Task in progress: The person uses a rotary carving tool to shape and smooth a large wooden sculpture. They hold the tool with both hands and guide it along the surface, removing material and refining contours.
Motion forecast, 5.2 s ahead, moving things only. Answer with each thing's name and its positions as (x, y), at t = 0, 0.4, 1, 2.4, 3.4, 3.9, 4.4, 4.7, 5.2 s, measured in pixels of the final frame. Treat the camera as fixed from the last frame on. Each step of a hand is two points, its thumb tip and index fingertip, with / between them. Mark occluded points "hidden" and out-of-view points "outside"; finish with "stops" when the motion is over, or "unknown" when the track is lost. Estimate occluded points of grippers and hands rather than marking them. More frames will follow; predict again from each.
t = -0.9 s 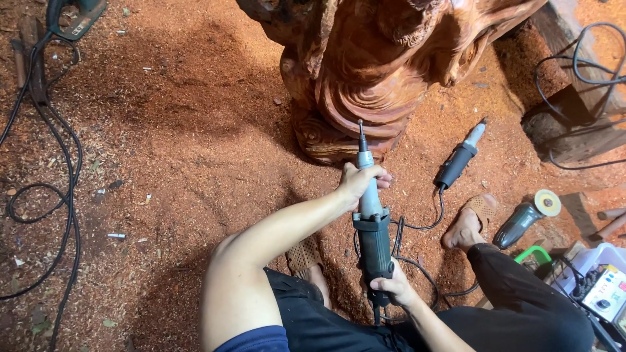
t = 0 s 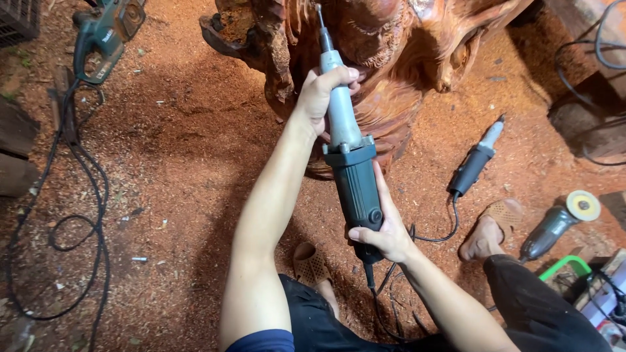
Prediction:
dark green and silver rotary carving tool: (350, 161) (348, 159) (346, 163) (526, 172) (468, 105) (495, 69) (493, 75) (488, 78) (488, 85)
left hand: (357, 75)/(356, 74) (350, 77)/(349, 78) (346, 82)/(344, 81) (419, 118)/(433, 114) outside outside outside outside outside/(424, 7)
right hand: (352, 231)/(378, 163) (351, 232)/(374, 162) (349, 236)/(372, 166) (537, 290)/(494, 210) (535, 253)/(538, 127) (561, 189)/(568, 66) (548, 196)/(560, 79) (540, 200)/(551, 86) (533, 206)/(543, 96)

